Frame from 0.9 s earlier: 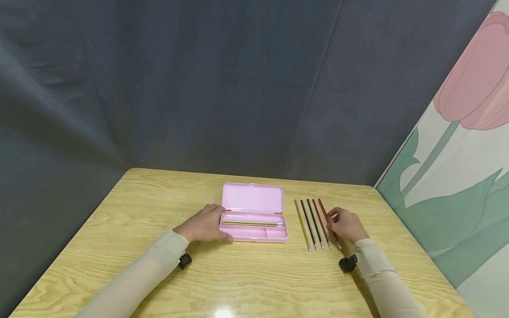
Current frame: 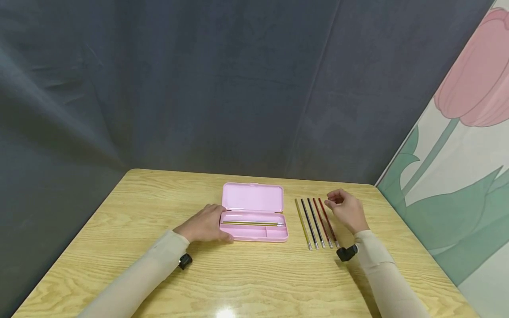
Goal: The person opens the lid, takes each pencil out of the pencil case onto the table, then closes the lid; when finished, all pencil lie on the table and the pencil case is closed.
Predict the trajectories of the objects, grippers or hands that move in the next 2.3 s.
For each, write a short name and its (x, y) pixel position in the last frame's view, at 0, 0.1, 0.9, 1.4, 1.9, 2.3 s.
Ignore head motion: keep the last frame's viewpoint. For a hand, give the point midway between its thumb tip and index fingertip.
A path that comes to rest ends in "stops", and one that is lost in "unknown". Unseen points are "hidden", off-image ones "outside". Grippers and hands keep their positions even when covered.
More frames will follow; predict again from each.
right hand: (332, 200) (327, 195) (269, 204) (259, 219) stops

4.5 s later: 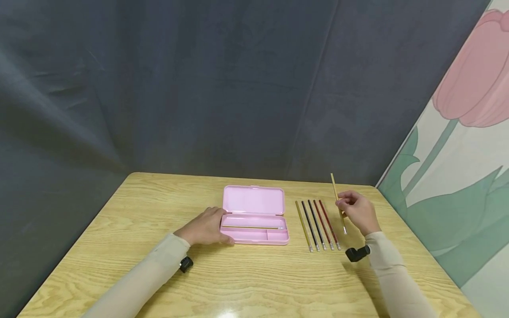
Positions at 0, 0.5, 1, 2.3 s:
yellow pencil: (338, 203) (339, 223) (335, 224) (335, 224)
right hand: (343, 199) (344, 219) (339, 221) (344, 212)

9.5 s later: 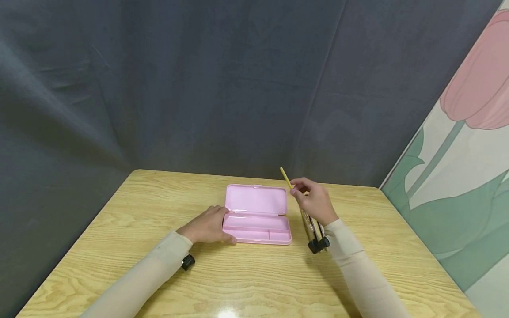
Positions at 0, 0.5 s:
yellow pencil: (297, 197) (321, 195)
right hand: (296, 187) (322, 184)

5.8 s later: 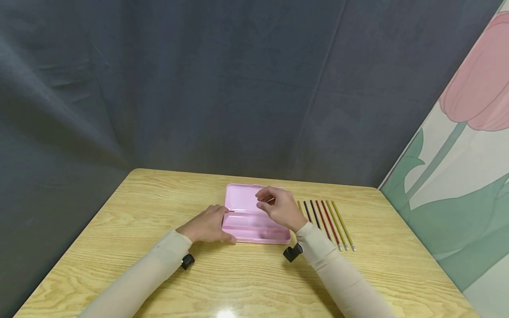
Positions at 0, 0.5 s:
right hand: (263, 201) (254, 216)

